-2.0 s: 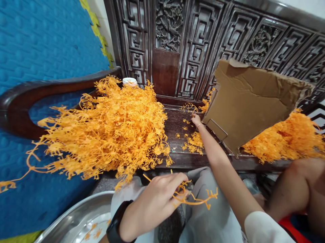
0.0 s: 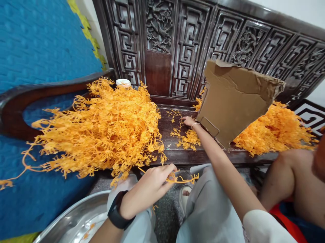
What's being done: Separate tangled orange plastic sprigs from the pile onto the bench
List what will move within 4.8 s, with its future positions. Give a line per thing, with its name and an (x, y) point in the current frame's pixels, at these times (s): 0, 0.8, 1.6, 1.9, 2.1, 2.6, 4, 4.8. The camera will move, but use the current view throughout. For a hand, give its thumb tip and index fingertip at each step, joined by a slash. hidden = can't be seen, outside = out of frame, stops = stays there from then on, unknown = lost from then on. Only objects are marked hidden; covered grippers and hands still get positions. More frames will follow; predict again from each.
branched orange plastic sprig: (174, 179) (176, 177) (173, 171) (175, 171) (178, 168) (177, 162) (174, 155) (178, 152)
left hand: (173, 178)/(178, 175) (174, 176)/(178, 174) (175, 175)/(176, 171) (176, 175)/(176, 171) (181, 172)/(181, 170) (184, 167)/(182, 166) (161, 144)/(165, 140) (182, 146)/(174, 146)
right hand: (181, 119)/(181, 118) (185, 109)/(186, 105) (177, 131)/(173, 132) (182, 122)/(182, 121) (183, 122)/(183, 122) (190, 111)/(184, 111) (174, 149)/(179, 148) (182, 149)/(180, 141)

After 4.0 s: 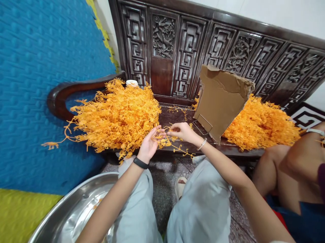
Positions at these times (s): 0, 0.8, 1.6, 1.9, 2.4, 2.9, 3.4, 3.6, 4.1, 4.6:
branched orange plastic sprig: (167, 138) (170, 136) (171, 117) (173, 116) (175, 115) (179, 119) (173, 128) (172, 128) (176, 127) (179, 122)
left hand: (157, 129)/(161, 127) (172, 130)/(166, 131) (177, 119)/(175, 118) (180, 117)/(178, 118) (182, 122)/(180, 122) (180, 120)/(181, 119) (174, 125)/(173, 127) (172, 124)/(171, 125) (174, 122)/(172, 123) (185, 120)/(184, 119)
right hand: (167, 133)/(171, 134) (173, 133)/(172, 128) (178, 117)/(176, 115) (176, 122)/(176, 119) (181, 120)/(184, 120) (184, 119)/(184, 120) (178, 125)/(176, 124) (176, 123)/(174, 122) (181, 123)/(181, 122) (189, 108)/(189, 107)

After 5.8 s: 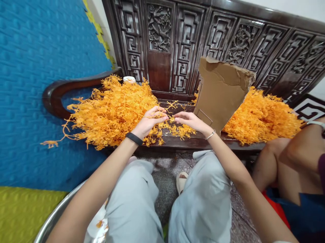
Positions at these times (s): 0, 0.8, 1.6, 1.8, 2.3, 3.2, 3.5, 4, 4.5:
branched orange plastic sprig: (167, 116) (169, 117) (170, 121) (169, 122) (176, 126) (176, 129) (175, 129) (177, 123) (167, 119)
left hand: (169, 119)/(165, 112) (176, 124)/(172, 120) (174, 125)/(173, 127) (178, 127)/(174, 134) (179, 123)/(177, 128) (179, 131)/(176, 136) (178, 132)/(175, 137) (178, 119)/(178, 123) (172, 116)/(170, 123)
right hand: (175, 121)/(173, 119) (174, 120)/(176, 118) (171, 126)/(174, 125) (174, 127)/(177, 125) (180, 122)/(180, 123) (182, 128)/(178, 128) (181, 128)/(178, 128) (183, 117)/(181, 116) (184, 123)/(185, 122)

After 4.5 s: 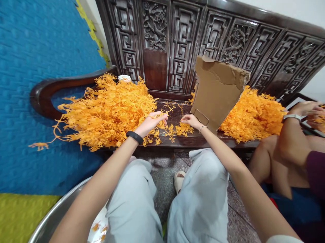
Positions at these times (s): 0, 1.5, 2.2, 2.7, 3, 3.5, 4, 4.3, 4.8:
left hand: (168, 115)/(167, 123) (167, 111)/(170, 113) (168, 116)/(165, 114) (176, 125)/(174, 128) (175, 120)/(172, 122) (175, 119)/(171, 121) (175, 119)/(171, 123) (175, 119)/(170, 126) (172, 121)/(172, 121)
right hand: (181, 122)/(182, 121) (167, 127)/(164, 122) (170, 122)/(170, 115) (171, 122)/(173, 115) (172, 118)/(175, 112) (172, 116)/(171, 115) (172, 117)/(175, 117) (174, 115)/(175, 119) (172, 114)/(176, 119)

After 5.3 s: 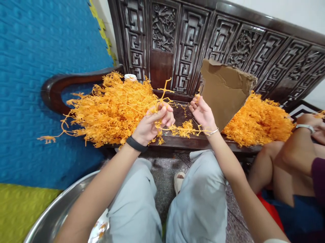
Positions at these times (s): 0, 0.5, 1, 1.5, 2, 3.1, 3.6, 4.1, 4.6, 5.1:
branched orange plastic sprig: (164, 112) (166, 117) (168, 121) (168, 125) (168, 117) (167, 116) (167, 115) (172, 123) (165, 141) (144, 148)
left hand: (169, 108)/(170, 114) (160, 97)/(173, 110) (166, 102)/(175, 117) (172, 107)/(173, 119) (172, 106)/(173, 115) (172, 111)/(170, 114) (175, 107)/(170, 113) (170, 105)/(169, 116) (172, 121)/(165, 136) (156, 109)/(167, 124)
right hand: (199, 97)/(194, 98) (186, 126)/(186, 123) (190, 105)/(189, 104) (169, 125)/(170, 126) (179, 111)/(184, 110) (175, 116)/(179, 116) (174, 116)/(177, 117) (176, 115)/(177, 116) (184, 129)/(181, 128) (189, 134)/(184, 130)

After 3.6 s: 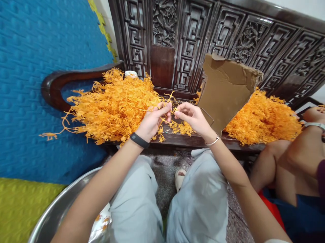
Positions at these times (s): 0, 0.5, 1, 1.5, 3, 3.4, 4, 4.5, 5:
branched orange plastic sprig: (168, 112) (172, 121) (165, 139) (144, 145) (168, 128) (163, 124) (167, 125) (165, 119) (169, 115)
left hand: (175, 104)/(170, 110) (171, 101)/(169, 112) (172, 118)/(165, 134) (156, 106)/(167, 121) (179, 130)/(177, 133) (176, 130)/(177, 135) (169, 130)/(169, 132) (175, 130)/(171, 121) (179, 123)/(178, 116)
right hand: (175, 113)/(178, 114) (177, 112)/(178, 113) (185, 126)/(182, 125) (190, 131)/(184, 127) (188, 121)/(188, 121) (183, 113)/(179, 114) (171, 132)/(168, 130) (174, 116)/(178, 116) (174, 109)/(179, 113)

